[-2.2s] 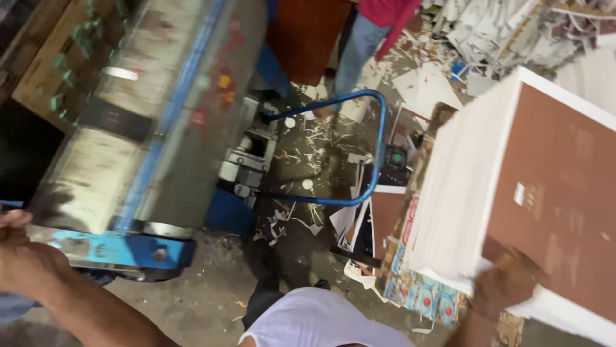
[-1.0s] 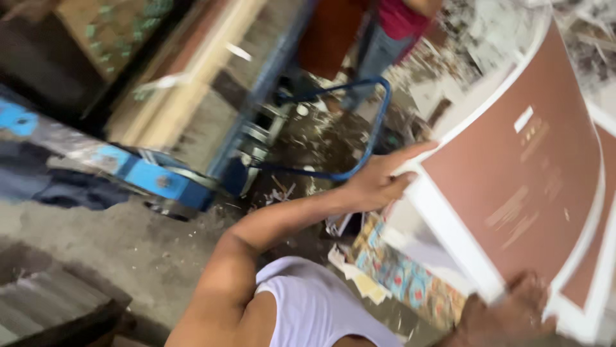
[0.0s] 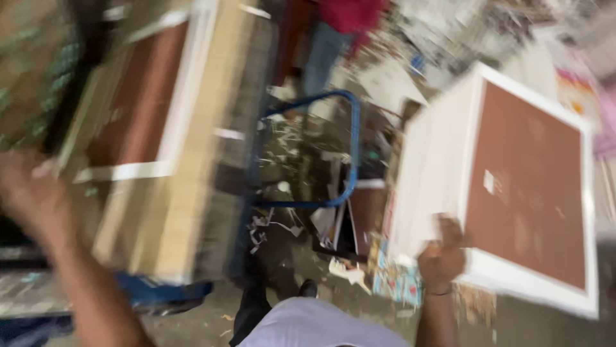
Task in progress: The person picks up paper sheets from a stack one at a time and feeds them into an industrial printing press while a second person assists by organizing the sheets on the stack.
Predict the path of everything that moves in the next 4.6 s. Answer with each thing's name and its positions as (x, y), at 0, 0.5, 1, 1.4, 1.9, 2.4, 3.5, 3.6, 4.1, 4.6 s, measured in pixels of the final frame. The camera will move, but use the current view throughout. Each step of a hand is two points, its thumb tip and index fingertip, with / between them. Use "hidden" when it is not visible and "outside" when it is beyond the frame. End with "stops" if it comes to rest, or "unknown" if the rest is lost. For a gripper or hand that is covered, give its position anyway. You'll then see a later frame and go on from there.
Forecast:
brown printed sheet with white border: (529, 188) (529, 188) (517, 168) (520, 184) (266, 113) (173, 107) (173, 107) (173, 107) (173, 107) hidden
brown printed sheet with white border: hidden hidden hidden (527, 179) (527, 179) (527, 179) (527, 179) (521, 165) (411, 105) (220, 114)
left hand: (48, 179)/(46, 165) (485, 257)/(469, 221) (435, 209)/(426, 189) (445, 232)/(451, 194) (185, 173)/(185, 163) (42, 179)/(42, 178) (469, 219)/(448, 180) (486, 226)/(475, 185) (277, 210)/(286, 191) (138, 178)/(132, 174)
right hand: (432, 238)/(437, 218) (604, 275)/(593, 274) (541, 262)/(560, 246) (507, 295)/(531, 281) (307, 199)/(297, 178) (289, 239)/(293, 230) (495, 281)/(524, 260) (494, 285)/(522, 263) (428, 273)/(434, 254) (274, 201)/(266, 186)

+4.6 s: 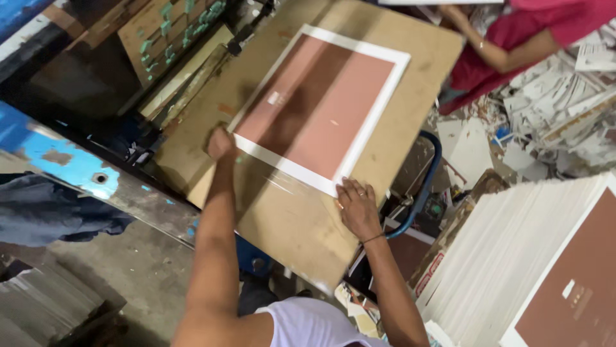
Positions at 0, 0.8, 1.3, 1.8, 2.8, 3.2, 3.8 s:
brown printed sheet with white border: (582, 294) (582, 294) (582, 294) (582, 294) (582, 294) (582, 294) outside
left hand: (225, 131)/(222, 125) (460, 271)/(465, 241) (522, 313)/(502, 270) (528, 343)/(525, 295) outside/(511, 324) (494, 317)/(492, 295) (546, 341)/(564, 320)
right hand: (340, 205)/(340, 188) outside outside outside outside outside outside

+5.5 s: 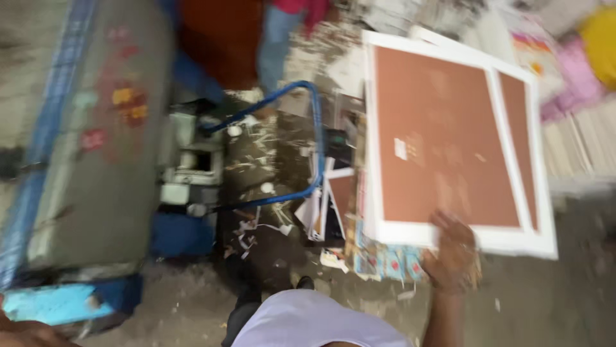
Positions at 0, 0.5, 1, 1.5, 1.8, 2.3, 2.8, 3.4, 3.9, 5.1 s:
brown printed sheet with white border: (443, 140) (519, 137) (503, 162) (274, 91) (182, 113) hidden hidden hidden (176, 123) hidden
brown printed sheet with white border: (520, 145) (520, 145) (520, 145) (520, 145) (520, 145) (520, 145) (520, 145) (490, 118) (319, 90) hidden
right hand: (421, 237)/(434, 216) (534, 216)/(559, 199) (468, 238)/(485, 215) (342, 205)/(335, 185) (259, 178)/(247, 160) (362, 223)/(364, 220) (560, 240)/(586, 228) (464, 233)/(494, 207) (354, 221)/(348, 203) (381, 280)/(374, 262)

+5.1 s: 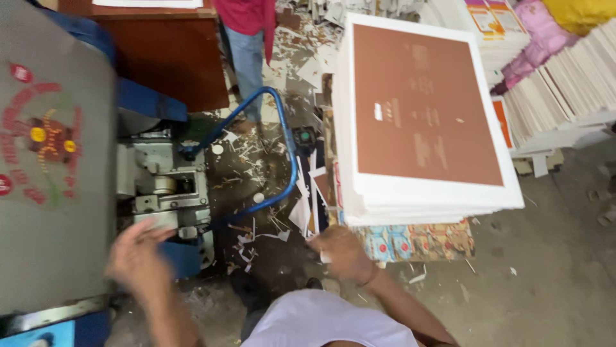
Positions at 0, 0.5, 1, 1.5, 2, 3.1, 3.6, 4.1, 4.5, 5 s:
brown printed sheet with white border: (424, 104) (433, 86) (379, 95) (132, 133) (16, 173) (16, 173) (16, 173) (16, 173) hidden hidden
brown printed sheet with white border: hidden hidden (271, 105) (271, 105) (271, 105) (427, 124) (275, 104) (106, 146) (11, 168) hidden
left hand: (148, 235)/(148, 227) (384, 155)/(356, 129) (281, 182)/(289, 159) (96, 216)/(95, 207) outside (378, 174)/(353, 144) (196, 202)/(196, 183) (76, 224)/(73, 221) outside (223, 231)/(224, 209)
right hand: (328, 252)/(318, 235) (414, 193)/(436, 161) (420, 202)/(436, 186) (204, 182)/(186, 171) (372, 194)/(367, 184) (396, 206)/(412, 177) (356, 206)/(354, 193) (199, 193)/(182, 179) (270, 210)/(275, 206) (362, 248)/(353, 235)

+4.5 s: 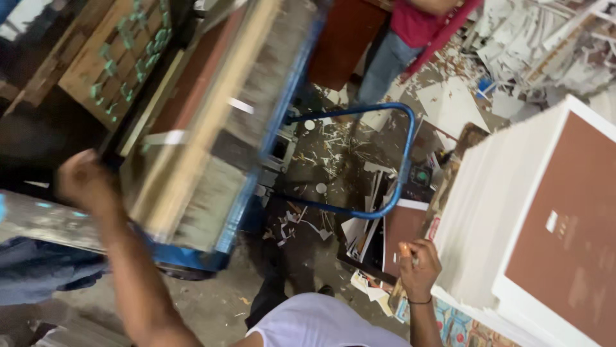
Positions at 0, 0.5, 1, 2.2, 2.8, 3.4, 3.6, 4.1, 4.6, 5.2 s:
brown printed sheet with white border: (576, 222) (576, 222) (597, 220) (270, 97) hidden hidden hidden (313, 160) hidden hidden
brown printed sheet with white border: hidden hidden hidden (568, 243) outside outside outside (517, 222) (280, 121) hidden
brown printed sheet with white border: hidden hidden hidden hidden hidden hidden hidden (605, 262) (605, 262) (593, 259)
left hand: (87, 155)/(87, 151) (377, 259)/(393, 242) (565, 285)/(552, 246) (174, 139)/(174, 139) (204, 246)/(216, 234) (551, 308)/(537, 266) (578, 314)/(576, 276) (350, 237)/(362, 220) (196, 160)/(194, 157) (114, 290)/(119, 271)
right hand: (397, 246)/(404, 246) (472, 338)/(471, 322) outside (336, 211)/(334, 196) (543, 322)/(548, 318) outside outside (501, 335)/(508, 324) (334, 220)/(329, 207) (552, 339)/(546, 323)

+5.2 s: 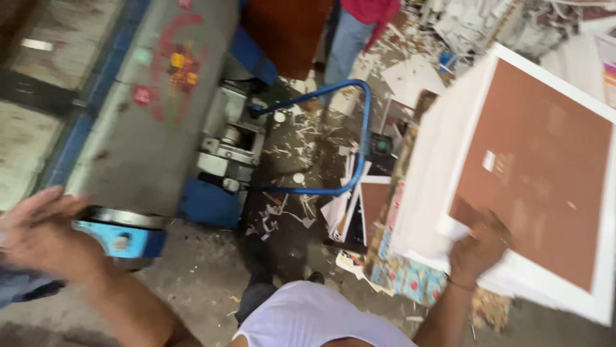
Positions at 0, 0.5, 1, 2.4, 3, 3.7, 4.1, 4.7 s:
brown printed sheet with white border: (534, 173) (532, 168) (565, 171) hidden hidden (202, 120) (202, 120) hidden
brown printed sheet with white border: hidden hidden (542, 185) (542, 185) (542, 185) (455, 104) (255, 89) hidden
left hand: (46, 216)/(52, 201) (470, 227)/(468, 198) (516, 242)/(531, 198) (74, 221)/(69, 208) (488, 214)/(465, 178) (306, 184)/(317, 168) (183, 144)/(182, 138) (10, 203)/(11, 192)
right hand: (476, 223)/(474, 214) outside (556, 293)/(586, 289) (317, 268)/(315, 261) (525, 266)/(558, 262) (445, 256)/(456, 243) (298, 163)/(291, 145) (513, 241)/(507, 240)

